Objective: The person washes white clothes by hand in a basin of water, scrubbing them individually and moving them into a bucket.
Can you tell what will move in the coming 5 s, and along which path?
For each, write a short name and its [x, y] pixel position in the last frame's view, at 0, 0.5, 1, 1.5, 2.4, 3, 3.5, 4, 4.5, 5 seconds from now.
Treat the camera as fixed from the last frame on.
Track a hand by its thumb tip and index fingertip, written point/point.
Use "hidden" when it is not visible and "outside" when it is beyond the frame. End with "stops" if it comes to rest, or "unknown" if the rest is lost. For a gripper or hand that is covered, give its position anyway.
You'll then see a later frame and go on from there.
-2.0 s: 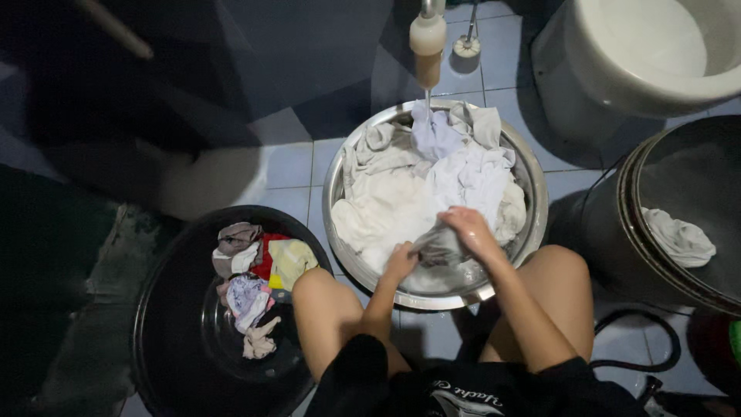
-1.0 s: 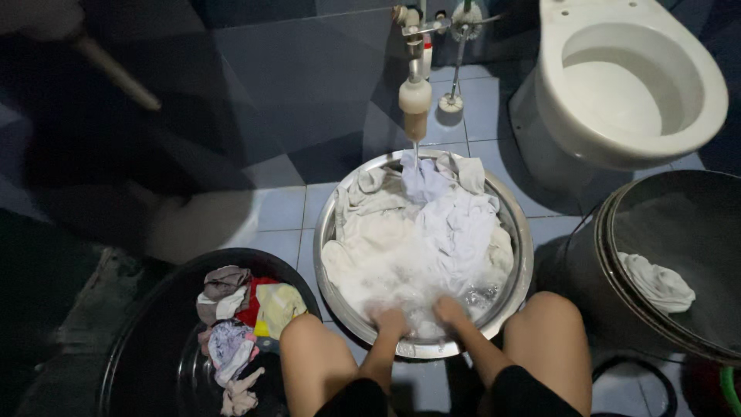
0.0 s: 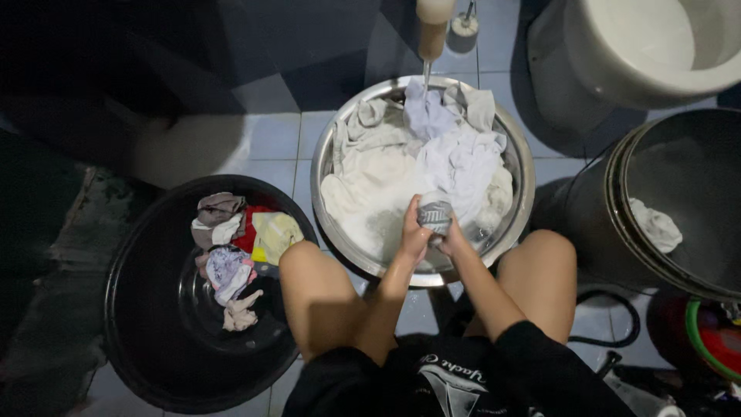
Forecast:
white garment with grey patterned band: [434, 217] [413, 211] [416, 213] [423, 221] [494, 221] [637, 201] [667, 230] stops
bright bluish-white garment: [461, 166] [461, 166] [461, 166] [461, 166] [461, 166] [461, 166] [462, 171] [446, 200] [446, 214] [411, 214]
left hand: [433, 222]/[421, 194] [368, 193]/[391, 186] [397, 193]/[398, 174] [428, 205]/[439, 209] [497, 182]/[499, 187] [538, 193]/[543, 177] [418, 228]/[414, 217] [420, 243]/[426, 236] [404, 201]/[415, 196] [385, 189]/[374, 175]
right hand: [442, 195]/[425, 197] [442, 196]/[422, 193] [454, 198]/[429, 201] [411, 247]/[409, 239] [527, 236]/[530, 240] [644, 199]/[668, 187] [438, 224]/[439, 206] [409, 255]/[412, 249] [461, 197]/[458, 199] [444, 193]/[452, 182]

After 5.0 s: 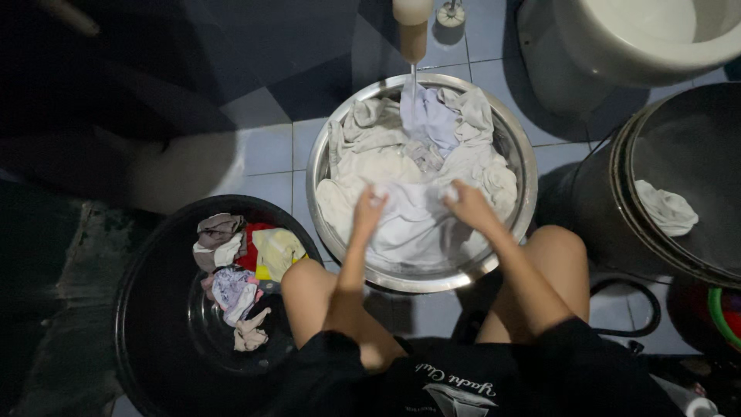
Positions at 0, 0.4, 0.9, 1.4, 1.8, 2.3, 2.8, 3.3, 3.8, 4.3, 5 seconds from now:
bright bluish-white garment: [415, 220] [414, 231] [425, 248] [423, 234] [425, 222] [418, 221] [410, 223] [423, 239] [454, 259] [696, 220] [692, 229]
off-white garment: [469, 166] [469, 166] [469, 166] [469, 166] [469, 166] [469, 166] [469, 166] [469, 166] [469, 166] [469, 166] [480, 213]
left hand: [387, 196]/[375, 183] [434, 268]/[427, 249] [415, 265]/[408, 254] [419, 229]/[426, 223] [405, 218]/[402, 207] [382, 209]/[403, 195] [384, 205]/[401, 194] [437, 229]/[443, 235] [457, 244]/[452, 240] [626, 170]/[643, 157] [449, 248]/[447, 226]
right hand: [447, 197]/[454, 185] [432, 254]/[439, 232] [436, 248]/[443, 241] [430, 213]/[420, 208] [472, 209]/[465, 208] [455, 210]/[439, 208] [457, 212]/[435, 210] [419, 287]/[419, 277] [437, 305]/[433, 296] outside [491, 210]/[496, 193]

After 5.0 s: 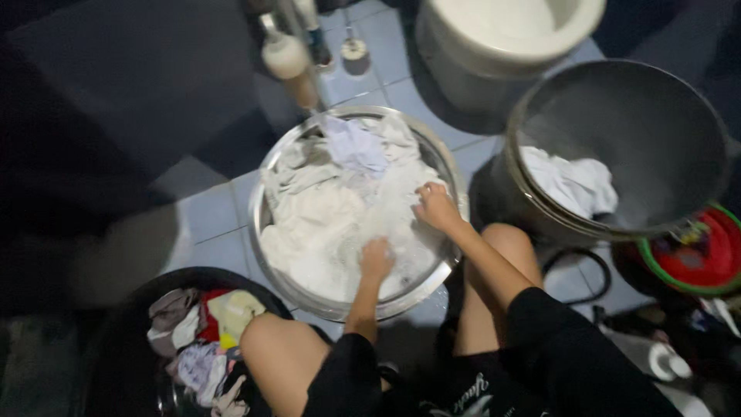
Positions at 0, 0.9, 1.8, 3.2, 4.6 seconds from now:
off-white garment: [399, 214] [351, 253] [365, 257] [383, 226] [362, 241]
left hand: [394, 252]/[387, 232] [327, 257]/[324, 253] [358, 256]/[343, 240] [356, 227]/[357, 219] [324, 235]/[339, 222]
right hand: [417, 207]/[417, 190] [387, 260]/[378, 242] [384, 231]/[386, 224] [416, 212]/[404, 208] [400, 205]/[371, 218]

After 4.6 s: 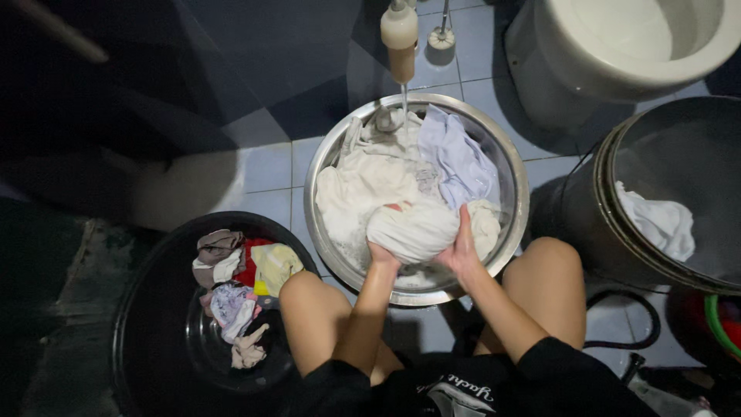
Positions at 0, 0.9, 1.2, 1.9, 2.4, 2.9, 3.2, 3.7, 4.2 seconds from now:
off-white garment: [413, 231] [410, 283] [423, 290] [646, 199] [673, 240] [660, 218] stops
cream garment: [484, 227] [484, 227] [484, 227] hidden hidden [481, 229] [427, 247] [411, 245] [427, 229]
left hand: [376, 216]/[393, 207] [438, 251]/[431, 252] [443, 250]/[441, 247] [579, 169]/[604, 159] [537, 203]/[535, 184] [417, 258]/[409, 241] [400, 271]/[395, 254] [387, 222]/[384, 215] [409, 241]/[413, 210]
right hand: [460, 207]/[424, 212] [405, 313]/[398, 305] [427, 317]/[413, 311] outside [644, 236]/[677, 226] [459, 231]/[465, 225] [422, 257]/[429, 247] [423, 222]/[429, 237] [439, 194]/[434, 209]

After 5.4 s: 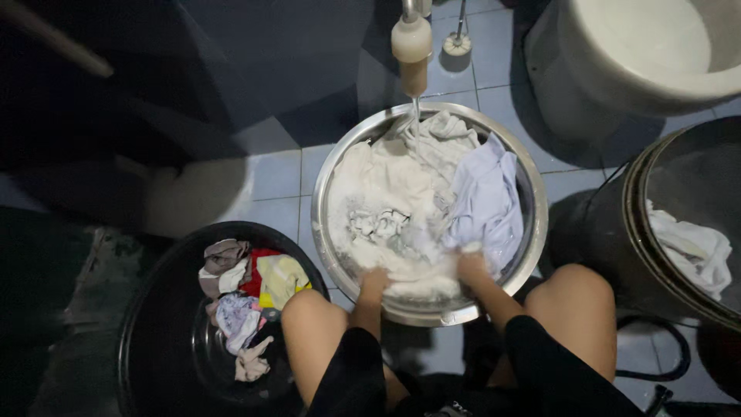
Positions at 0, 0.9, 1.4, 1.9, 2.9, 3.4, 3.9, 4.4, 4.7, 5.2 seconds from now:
cream garment: [419, 278] [418, 240] [413, 252] [413, 267] [419, 235] [410, 241] [412, 249] [408, 251] [423, 267] [424, 290]
left hand: [399, 290]/[391, 266] [372, 231]/[374, 224] [418, 268]/[413, 246] [406, 295]/[399, 260] [401, 237]/[399, 214] [365, 228]/[383, 212] [381, 233]/[400, 222] [406, 227]/[429, 231] [436, 249]/[438, 260] [450, 254]/[444, 256]
right hand: [448, 274]/[450, 260] [469, 238]/[455, 231] [425, 267]/[425, 246] [432, 288]/[439, 279] [443, 231]/[432, 241] [441, 226]/[420, 221] [446, 233]/[424, 236] [410, 274]/[414, 260] [407, 323]/[402, 314] [415, 317]/[409, 310]

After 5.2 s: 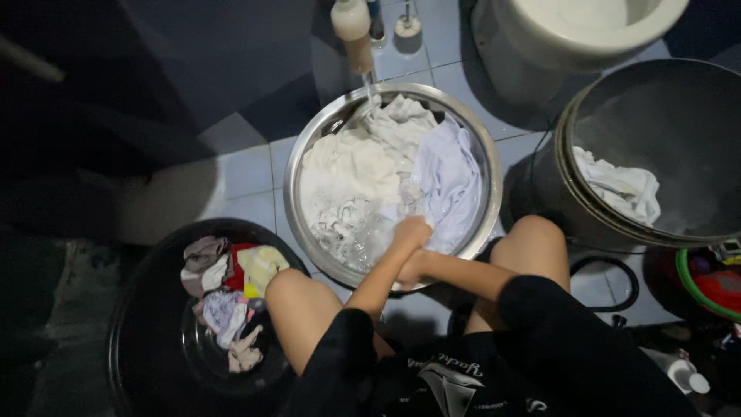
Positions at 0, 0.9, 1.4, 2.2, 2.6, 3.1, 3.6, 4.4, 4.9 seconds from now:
cream garment: [408, 264] [639, 139] [609, 151] stops
white garment with black print: [345, 222] [345, 222] [366, 219] [389, 249] [379, 227] [394, 237] [420, 200] [400, 217] [417, 247]
left hand: [427, 226]/[422, 229] [462, 209]/[468, 199] [369, 238]/[360, 225] [367, 264]/[361, 260] [334, 233]/[330, 231] [407, 266]/[403, 237] [398, 216]/[375, 202] [370, 211]/[386, 199] [438, 234]/[435, 242]
right hand: [399, 287]/[393, 282] [642, 151]/[707, 144] [386, 214]/[385, 201] [426, 266]/[433, 256] [433, 218]/[433, 210] [414, 260]/[417, 248] [457, 182]/[452, 176] [401, 208]/[403, 192] [397, 288]/[395, 284]

